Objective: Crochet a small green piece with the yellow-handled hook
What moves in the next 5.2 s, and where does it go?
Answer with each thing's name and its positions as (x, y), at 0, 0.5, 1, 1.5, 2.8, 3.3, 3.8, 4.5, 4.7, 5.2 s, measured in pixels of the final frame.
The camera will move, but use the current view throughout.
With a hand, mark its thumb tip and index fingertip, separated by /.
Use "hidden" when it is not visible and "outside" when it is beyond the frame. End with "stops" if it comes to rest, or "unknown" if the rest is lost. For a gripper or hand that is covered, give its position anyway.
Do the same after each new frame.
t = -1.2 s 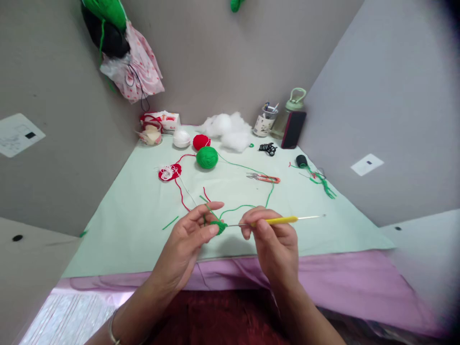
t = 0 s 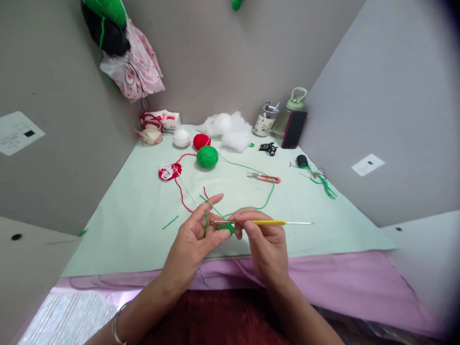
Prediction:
yellow-handled crochet hook: (266, 222) (277, 235) (272, 242) (284, 248) (283, 240) (280, 240) (279, 225) (264, 223) (265, 216) (268, 249)
small green crochet piece: (226, 229) (221, 225) (222, 225) (226, 225) (223, 227) (222, 225) (222, 229) (225, 229) (226, 227) (217, 225)
left hand: (229, 225)/(222, 195) (225, 221)/(220, 201) (226, 221)/(217, 197) (226, 219)/(219, 198) (223, 227)/(220, 205) (221, 230)/(221, 214) (223, 222)/(224, 203) (227, 223)/(226, 205) (225, 223)/(228, 208) (223, 227)/(222, 212)
right hand: (244, 220)/(235, 221) (248, 229)/(233, 227) (242, 230)/(230, 225) (251, 237)/(238, 232) (250, 233)/(237, 232) (250, 233)/(236, 232) (258, 223)/(245, 225) (243, 221)/(232, 223) (245, 215)/(234, 217) (237, 237)/(224, 230)

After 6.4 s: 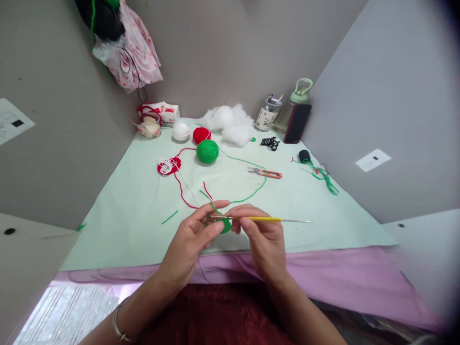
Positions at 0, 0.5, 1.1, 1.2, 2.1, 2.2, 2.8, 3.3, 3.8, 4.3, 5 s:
yellow-handled crochet hook: (263, 219) (264, 209) (276, 223) (274, 232) (258, 248) (279, 229) (271, 211) (255, 256) (246, 259) (267, 214) (241, 263)
small green crochet piece: (225, 225) (224, 223) (218, 223) (218, 223) (225, 226) (217, 219) (223, 226) (224, 228) (219, 225) (227, 224) (218, 225)
left hand: (227, 219)/(228, 203) (223, 220)/(225, 206) (221, 224)/(223, 207) (221, 225)/(223, 209) (226, 216)/(228, 203) (223, 214)/(226, 202) (224, 223)/(225, 207) (227, 219)/(228, 205) (228, 218)/(226, 199) (226, 220)/(229, 204) (229, 225)/(219, 199)
right hand: (239, 216)/(230, 215) (249, 208)/(238, 214) (250, 221)/(237, 220) (245, 226)/(232, 223) (237, 230)/(228, 221) (249, 220)/(238, 216) (252, 211)/(239, 217) (237, 233)/(224, 225) (232, 230)/(219, 223) (243, 213)/(233, 214) (229, 237)/(216, 227)

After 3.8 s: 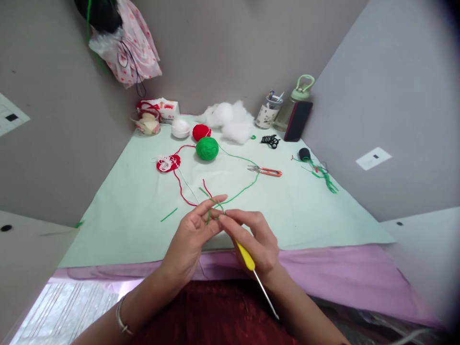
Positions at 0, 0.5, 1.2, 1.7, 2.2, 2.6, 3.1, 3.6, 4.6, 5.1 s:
yellow-handled crochet hook: (246, 257) (267, 212) (240, 261) (279, 222) (275, 235) (264, 208) (266, 252) (268, 219) (264, 205) (268, 239)
right hand: (232, 228)/(219, 221) (243, 211)/(233, 212) (228, 235)/(216, 225) (256, 219)/(244, 220) (247, 225)/(236, 218) (249, 207)/(238, 211) (237, 234)/(223, 225) (245, 215)/(233, 216) (252, 205)/(241, 212) (241, 227)/(228, 223)

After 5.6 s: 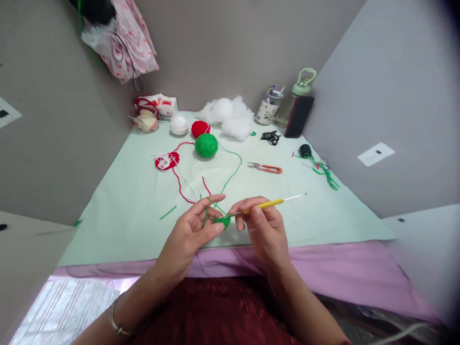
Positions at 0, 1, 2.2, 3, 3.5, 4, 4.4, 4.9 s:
yellow-handled crochet hook: (266, 204) (265, 211) (272, 220) (277, 235) (267, 241) (270, 237) (273, 233) (273, 212)
small green crochet piece: (224, 221) (223, 221) (216, 217) (219, 217) (217, 215) (216, 216) (215, 219) (216, 222)
left hand: (228, 221)/(225, 197) (225, 217)/(224, 197) (221, 217)/(221, 203) (222, 219)/(219, 200) (221, 214)/(213, 189) (220, 221)/(216, 199) (219, 216)/(221, 198) (217, 215)/(218, 196)
right hand: (251, 205)/(239, 210) (244, 211)/(232, 212) (245, 218)/(232, 215) (245, 227)/(233, 222) (235, 228)/(224, 221) (239, 228)/(227, 223) (244, 224)/(234, 217) (253, 211)/(242, 214)

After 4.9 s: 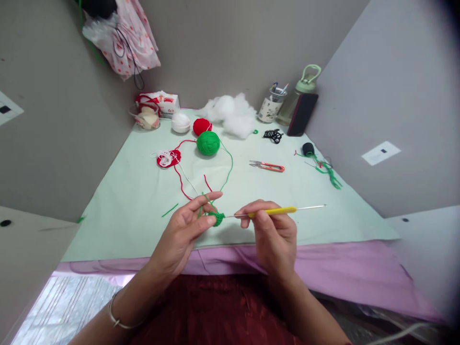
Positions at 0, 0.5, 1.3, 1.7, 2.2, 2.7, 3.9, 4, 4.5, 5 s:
yellow-handled crochet hook: (276, 211) (240, 253) (266, 202) (274, 231) (276, 234) (267, 243) (268, 211) (280, 214) (264, 210) (274, 207)
small green crochet piece: (218, 219) (217, 218) (224, 222) (219, 217) (221, 215) (220, 212) (250, 230) (270, 238) (243, 240) (245, 220)
left hand: (220, 213)/(220, 194) (226, 214)/(225, 195) (224, 218)/(223, 194) (224, 217)/(219, 194) (225, 216)/(218, 193) (224, 215)/(221, 199) (214, 214)/(217, 206) (185, 196)/(189, 196) (214, 196)/(210, 215) (196, 207)/(219, 236)
right hand: (256, 209)/(244, 212) (227, 229)/(215, 221) (251, 202)/(238, 208) (244, 225)/(231, 220) (246, 226)/(232, 225) (237, 229)/(223, 224) (262, 212)/(250, 219) (280, 212)/(269, 224) (255, 215)/(244, 224) (256, 205)/(245, 207)

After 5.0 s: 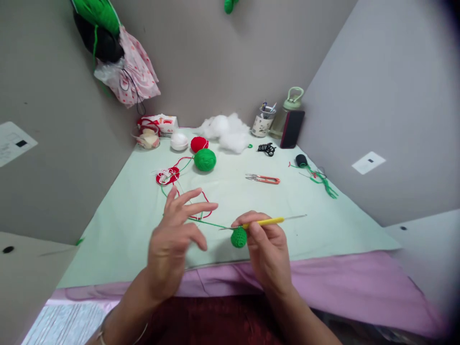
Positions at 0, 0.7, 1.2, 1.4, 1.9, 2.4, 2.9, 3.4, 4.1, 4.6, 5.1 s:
yellow-handled crochet hook: (265, 222) (255, 250) (259, 221) (258, 217) (270, 242) (268, 226) (263, 246) (258, 216) (270, 239) (262, 264) (268, 246)
small green crochet piece: (239, 237) (221, 235) (222, 235) (221, 235) (215, 234) (217, 236) (216, 233) (220, 233) (215, 231) stops
left hand: (189, 227)/(214, 254) (221, 231)/(230, 213) (222, 232)/(226, 215) (221, 232)/(222, 213) (219, 234)/(221, 217) (218, 229)/(218, 207) (219, 225)/(224, 212) (219, 227)/(221, 212) (218, 231)/(222, 215) (220, 229)/(218, 213) (217, 228)/(217, 208)
right hand: (249, 221)/(238, 223) (233, 235)/(223, 229) (241, 221)/(233, 222) (250, 216)/(239, 222) (241, 237)/(228, 234) (249, 225)/(239, 227) (237, 233)/(227, 226) (244, 216)/(233, 219) (243, 236)/(232, 231) (235, 245)/(223, 237) (242, 239)/(231, 232)

